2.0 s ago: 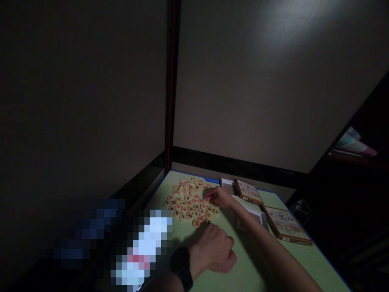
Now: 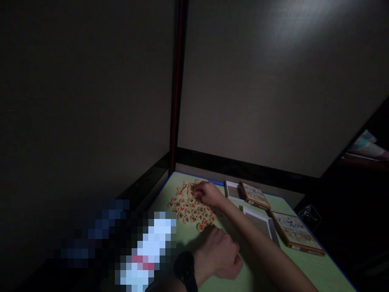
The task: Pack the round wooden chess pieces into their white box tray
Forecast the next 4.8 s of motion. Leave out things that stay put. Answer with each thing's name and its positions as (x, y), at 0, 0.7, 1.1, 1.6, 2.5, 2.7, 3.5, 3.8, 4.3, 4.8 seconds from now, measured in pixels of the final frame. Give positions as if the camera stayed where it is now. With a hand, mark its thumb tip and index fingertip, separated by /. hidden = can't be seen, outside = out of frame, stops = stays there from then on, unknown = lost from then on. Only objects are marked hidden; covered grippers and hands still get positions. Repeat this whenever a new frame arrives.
round wooden chess piece: (194, 193) (213, 195) (212, 198) hidden hidden hidden hidden hidden hidden hidden
round wooden chess piece: hidden hidden hidden (190, 193) (205, 191) (204, 193) hidden hidden hidden hidden
right hand: (198, 195)/(195, 196) (217, 196)/(212, 195) (215, 199)/(210, 202) (195, 196)/(193, 196) (210, 193)/(205, 194) (206, 194)/(203, 197) (184, 193)/(182, 195) (185, 191)/(182, 192) (183, 193)/(180, 196) (186, 197)/(184, 199)

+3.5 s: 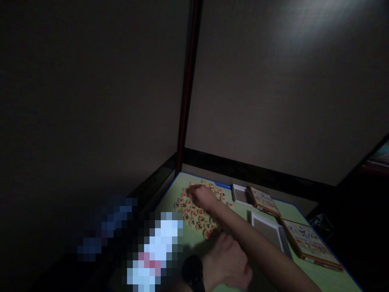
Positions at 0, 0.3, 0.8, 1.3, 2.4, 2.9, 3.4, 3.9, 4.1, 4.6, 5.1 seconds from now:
round wooden chess piece: hidden hidden hidden hidden hidden hidden hidden hidden hidden (192, 187) (196, 194)
right hand: (191, 195)/(189, 196) (192, 192)/(189, 193) (190, 194)/(187, 197) (193, 199)/(191, 200) (203, 192)/(202, 197) (199, 194)/(196, 194) (200, 194)/(193, 190) (196, 193)/(194, 197) (196, 190)/(193, 193) (194, 192)/(192, 193) (200, 194)/(194, 196)

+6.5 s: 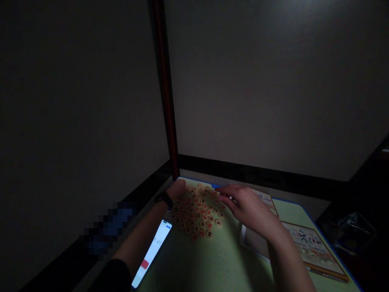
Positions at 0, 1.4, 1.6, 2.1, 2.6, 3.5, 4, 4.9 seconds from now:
round wooden chess piece: hidden hidden hidden hidden hidden (192, 183) (200, 184) (204, 193)
right hand: (219, 197)/(212, 196) (219, 196)/(214, 200) (220, 196)/(216, 200) (221, 196)/(217, 202) (218, 199)/(215, 204) (221, 197)/(216, 200) stops

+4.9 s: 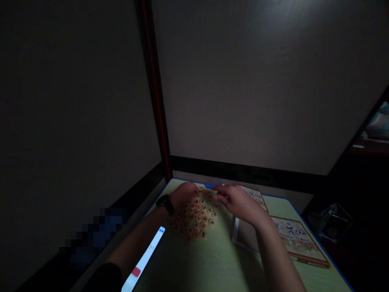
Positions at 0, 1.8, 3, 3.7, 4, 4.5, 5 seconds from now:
left hand: (196, 197)/(198, 200) (189, 187)/(192, 190) (182, 188)/(184, 191) (191, 192)/(193, 194) (190, 191)/(194, 192) (188, 190)/(191, 193) (196, 192)/(197, 196)

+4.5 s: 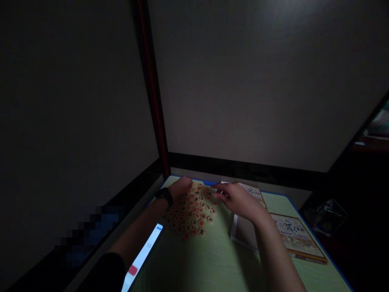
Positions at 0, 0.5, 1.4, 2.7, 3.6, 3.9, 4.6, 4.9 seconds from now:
left hand: (187, 187)/(189, 190) (194, 189)/(196, 193) (192, 182)/(195, 184) (191, 182)/(194, 183) (193, 186)/(197, 186) (195, 185)/(199, 187) (189, 187)/(190, 187) (189, 189)/(192, 189)

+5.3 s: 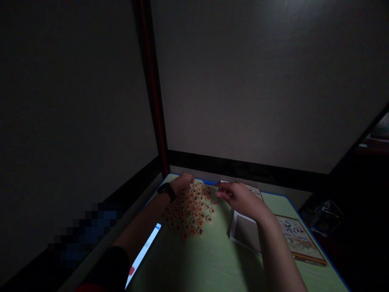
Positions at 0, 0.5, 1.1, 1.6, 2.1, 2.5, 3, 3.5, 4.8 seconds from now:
left hand: (188, 186)/(192, 185) (188, 185)/(192, 186) (187, 183)/(190, 184) (186, 183)/(189, 184) (186, 183)/(189, 184) (185, 184)/(188, 185) (199, 185)/(199, 188) (233, 242)/(230, 235) (244, 255)/(246, 250)
right hand: (217, 193)/(213, 193) (217, 194)/(213, 195) (217, 194)/(213, 193) (218, 194)/(213, 195) (217, 194)/(214, 196) (217, 194)/(212, 193) (220, 186)/(214, 189) (205, 184)/(204, 186) (208, 182)/(207, 186)

